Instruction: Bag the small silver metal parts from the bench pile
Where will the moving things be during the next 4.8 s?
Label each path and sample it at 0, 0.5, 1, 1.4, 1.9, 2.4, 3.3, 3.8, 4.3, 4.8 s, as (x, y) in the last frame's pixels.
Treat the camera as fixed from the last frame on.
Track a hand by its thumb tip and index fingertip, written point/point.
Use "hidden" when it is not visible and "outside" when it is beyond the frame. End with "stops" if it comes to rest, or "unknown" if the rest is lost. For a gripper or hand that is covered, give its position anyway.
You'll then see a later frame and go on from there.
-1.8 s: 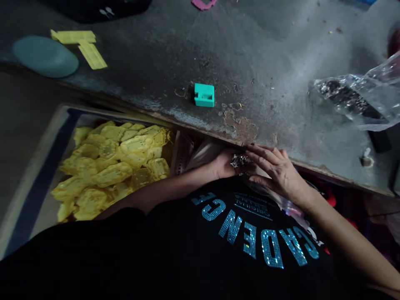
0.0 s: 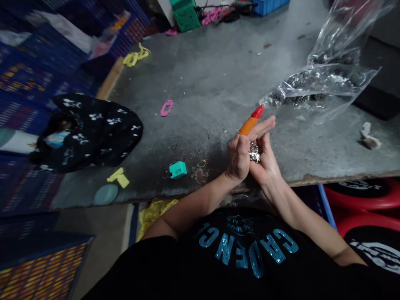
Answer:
bunch of small silver metal parts: (254, 153) (257, 153) (266, 149) (268, 160) (284, 171) (259, 209) (240, 185) (242, 181) (182, 196) (193, 144)
small clear plastic bag: (246, 199) (246, 199) (246, 199) (246, 205) (246, 210) (245, 200) (239, 192) (239, 193) (185, 184) (196, 139)
left hand: (241, 131)/(264, 122) (259, 129)/(264, 101) (242, 176)/(250, 159) (256, 213)/(265, 210) (231, 219)/(233, 220) (240, 212)/(239, 211) (238, 205)/(243, 202) (239, 207)/(242, 204) (212, 135)/(222, 124) (204, 106)/(210, 109)
right hand: (267, 131)/(244, 126) (263, 129)/(242, 124) (277, 122)/(270, 140) (278, 122)/(271, 148) (293, 133)/(286, 159) (265, 147)/(261, 183) (236, 157)/(241, 178) (237, 152)/(242, 179) unknown

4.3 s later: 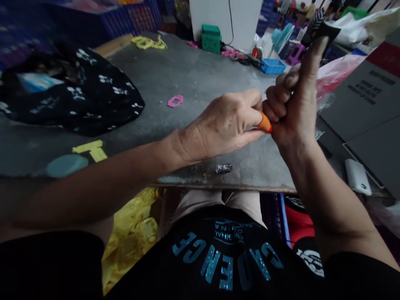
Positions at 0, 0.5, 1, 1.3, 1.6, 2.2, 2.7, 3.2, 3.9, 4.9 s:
bunch of small silver metal parts: (223, 168) (226, 149) (223, 147) (221, 147) (220, 147) (221, 145) (222, 144) (210, 119) (189, 121) (186, 132)
small clear plastic bag: (227, 161) (228, 141) (224, 139) (221, 140) (221, 139) (221, 137) (222, 134) (208, 104) (186, 101) (184, 132)
left hand: (264, 134)/(268, 131) (243, 117)/(243, 120) (241, 115)/(245, 115) (239, 113)/(243, 114) (239, 113)/(241, 114) (234, 110)/(238, 110) (233, 109)/(237, 109) (212, 86)/(206, 82) (186, 85)/(178, 62) (174, 139)/(174, 125)
right hand: (313, 37)/(292, 90) (263, 47)/(255, 85) (253, 48)/(248, 85) (253, 45)/(249, 82) (248, 43)/(246, 77) (242, 40)/(240, 75) (230, 41)/(224, 65) (263, 124)/(263, 129) (233, 144)/(237, 126) (244, 150)/(249, 135)

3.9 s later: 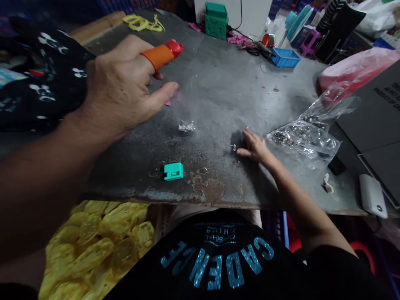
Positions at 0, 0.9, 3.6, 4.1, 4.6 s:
bunch of small silver metal parts: (187, 127) (183, 143) (186, 148) stops
small clear plastic bag: (182, 107) (179, 147) (180, 166) stops
left hand: (182, 90)/(170, 58) (163, 166)/(163, 146) unknown
right hand: (237, 153)/(241, 132) (248, 161)/(255, 143) (237, 221)/(229, 206) (235, 226)/(228, 217) (184, 196)/(179, 188)

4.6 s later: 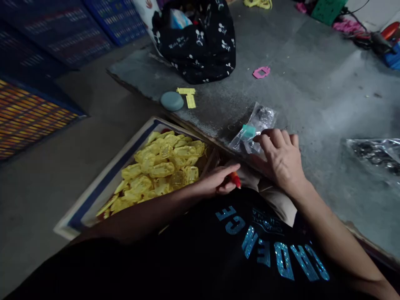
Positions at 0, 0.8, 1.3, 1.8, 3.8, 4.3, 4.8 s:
bunch of small silver metal parts: (266, 115) (272, 109) (268, 130) (288, 113) (294, 111) (307, 123) (254, 86)
small clear plastic bag: (255, 128) (278, 102) (279, 106) (298, 93) (315, 78) (328, 89) (265, 57)
left hand: (238, 163)/(236, 186) outside/(324, 52) outside/(392, 18) outside (388, 23)/outside (349, 53)/(357, 46) (264, 23)/(271, 14)
right hand: (258, 150)/(257, 143) (292, 96)/(293, 101) (319, 64)/(317, 68) (323, 60)/(322, 77) (355, 55)/(350, 61) outside (287, 113)/(285, 114)

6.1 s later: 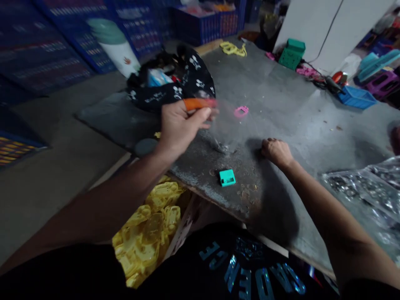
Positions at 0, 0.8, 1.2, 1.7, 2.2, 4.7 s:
bunch of small silver metal parts: (223, 148) (214, 148) (213, 150) (214, 154) (214, 157) hidden
small clear plastic bag: (222, 125) (217, 129) (215, 130) (216, 133) (216, 136) hidden
left hand: (212, 109)/(215, 104) (213, 114)/(217, 106) (209, 115)/(214, 106) (208, 121)/(213, 110) (218, 134)/(219, 118) unknown
right hand: (265, 148)/(264, 148) (238, 120)/(242, 119) (235, 112)/(242, 116) (236, 136)/(235, 139) (241, 131)/(237, 134) outside

